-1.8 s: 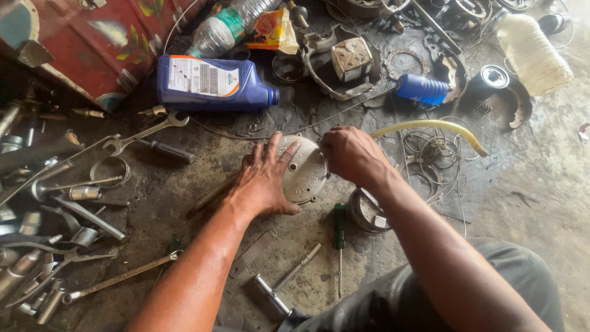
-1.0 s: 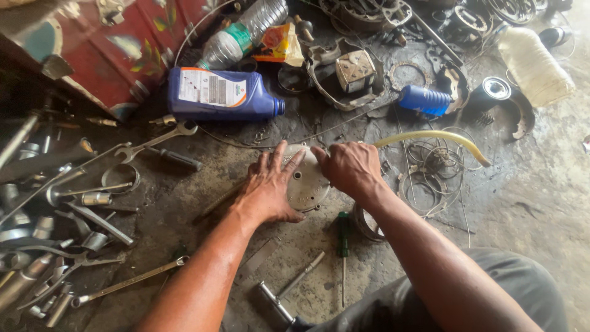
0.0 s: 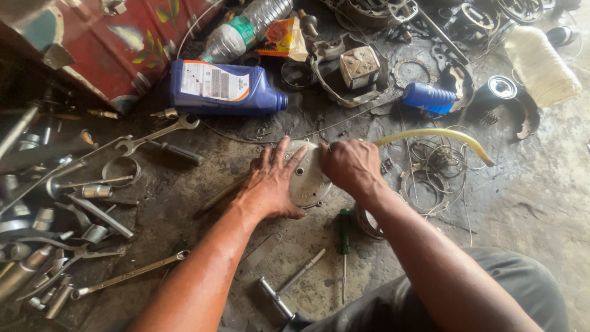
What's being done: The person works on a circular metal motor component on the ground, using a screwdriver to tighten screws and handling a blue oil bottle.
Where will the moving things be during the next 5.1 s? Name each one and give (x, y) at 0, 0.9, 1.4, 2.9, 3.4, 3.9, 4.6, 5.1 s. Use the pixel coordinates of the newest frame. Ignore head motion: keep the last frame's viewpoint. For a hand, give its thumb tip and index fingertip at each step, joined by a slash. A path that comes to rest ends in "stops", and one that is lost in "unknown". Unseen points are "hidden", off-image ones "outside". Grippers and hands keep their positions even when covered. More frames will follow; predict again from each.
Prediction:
left hand: (300, 223)/(304, 146) (300, 222)/(305, 145) (300, 222)/(304, 145) (300, 221)/(303, 145) (296, 221)/(299, 145) (277, 162)/(264, 159) (271, 165)/(279, 156) (283, 180)/(267, 148)
right hand: (325, 150)/(340, 169) (323, 145)/(339, 163) (322, 144)/(334, 150) (323, 150)/(336, 154) (393, 167)/(395, 174) (395, 160)/(396, 156) (358, 194)/(357, 192) (341, 192)/(340, 187)

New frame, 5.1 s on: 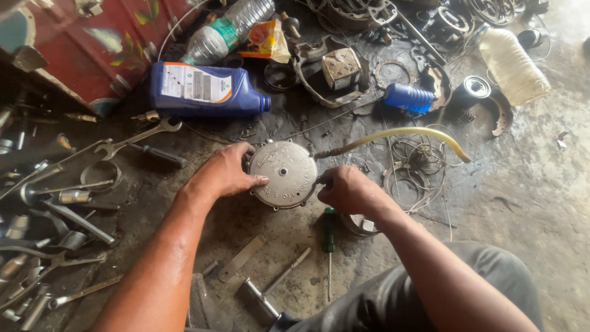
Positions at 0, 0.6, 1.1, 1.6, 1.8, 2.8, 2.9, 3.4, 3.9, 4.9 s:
left hand: (266, 182)/(250, 150) (267, 202)/(260, 144) (267, 201)/(258, 141) (268, 200)/(260, 141) (268, 200)/(260, 141) (268, 200)/(260, 141) (268, 200)/(260, 142) (262, 186)/(254, 142) (251, 167)/(242, 157) (289, 200)/(261, 134)
right hand: (324, 192)/(323, 187) (312, 198)/(305, 192) (305, 203)/(304, 205) (295, 197)/(320, 211) (298, 199)/(324, 212) (302, 198)/(315, 205) (305, 199)/(315, 208) (366, 158)/(373, 152) (363, 161)/(369, 171) (289, 138)/(280, 137)

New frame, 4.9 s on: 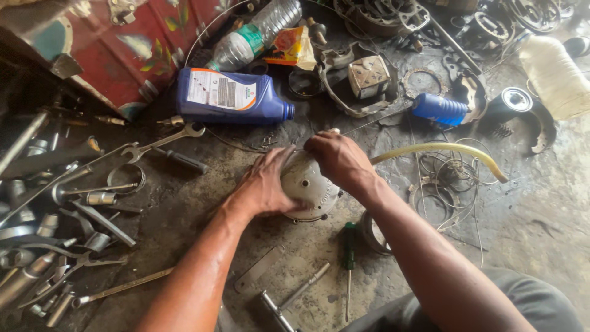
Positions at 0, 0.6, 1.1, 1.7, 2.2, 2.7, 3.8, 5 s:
left hand: (311, 212)/(286, 144) (291, 221)/(285, 141) (298, 223)/(288, 144) (290, 216)/(291, 150) (292, 218)/(295, 148) (290, 217)/(292, 147) (289, 218)/(294, 146) (294, 224)/(292, 150)
right hand: (315, 150)/(306, 148) (306, 150)/(316, 152) (314, 149)/(319, 140) (310, 154)/(323, 149) (317, 154)/(317, 139) (313, 153)/(315, 148) stops

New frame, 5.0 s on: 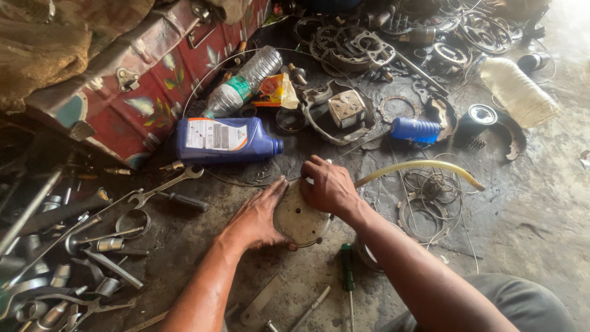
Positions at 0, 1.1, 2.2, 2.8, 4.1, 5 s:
left hand: (291, 249)/(282, 178) (283, 240)/(271, 176) (274, 237)/(268, 181) (259, 187)/(262, 174) (280, 191)/(272, 178) (278, 182)/(277, 180)
right hand: (301, 180)/(306, 174) (375, 203)/(378, 203) (284, 185)/(282, 178) (296, 191)/(274, 184) (345, 217)/(350, 219) (293, 246)/(292, 246)

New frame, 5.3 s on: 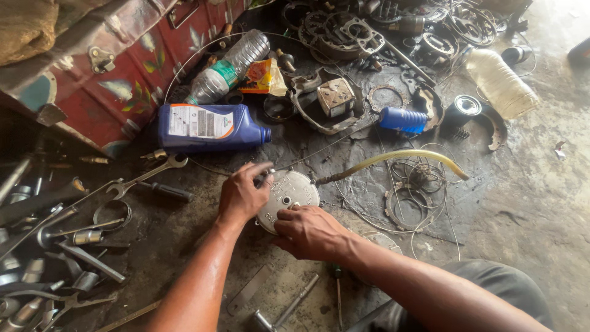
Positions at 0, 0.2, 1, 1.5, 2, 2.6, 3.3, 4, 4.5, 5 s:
left hand: (271, 177)/(269, 165) (274, 179)/(266, 165) (276, 179)/(268, 168) (277, 179)/(269, 167) (261, 217)/(255, 200) (261, 212)/(258, 194) stops
right hand: (270, 242)/(285, 236) (278, 253)/(285, 233) (282, 249)/(278, 233) (280, 246)/(286, 234) (339, 159)/(331, 154) (295, 166)/(290, 160) (262, 221)/(259, 217) (264, 222)/(253, 215) (258, 222)/(253, 208) (287, 210)/(305, 204)

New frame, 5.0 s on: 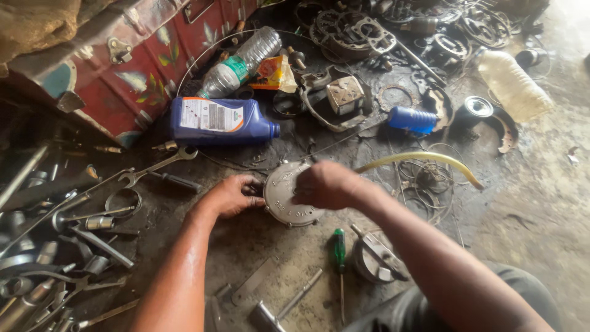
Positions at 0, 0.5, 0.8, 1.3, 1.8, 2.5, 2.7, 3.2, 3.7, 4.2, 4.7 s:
green-handled screwdriver: (341, 269) (347, 254) (322, 166) (276, 182) (327, 161) (333, 156) (331, 156) (332, 157) (344, 161) (338, 147) (291, 154)
left hand: (263, 203)/(264, 186) (278, 220)/(276, 204) (303, 197)/(304, 183) (279, 202)/(266, 205) (320, 174)/(319, 174) (327, 168)/(324, 168) (326, 168)/(323, 170) (325, 169)/(324, 167) (287, 202)/(265, 177) (287, 195)/(262, 177) (283, 186)/(262, 192)
right hand: (291, 202)/(309, 198) (334, 232)/(335, 220) (345, 146)/(340, 111) (288, 179)/(267, 147) (334, 150)/(313, 126) (335, 144)/(317, 126) (336, 147)/(316, 128) (332, 146)/(323, 119) (321, 146)/(314, 119) (326, 152)/(326, 119) (298, 158)/(301, 117)

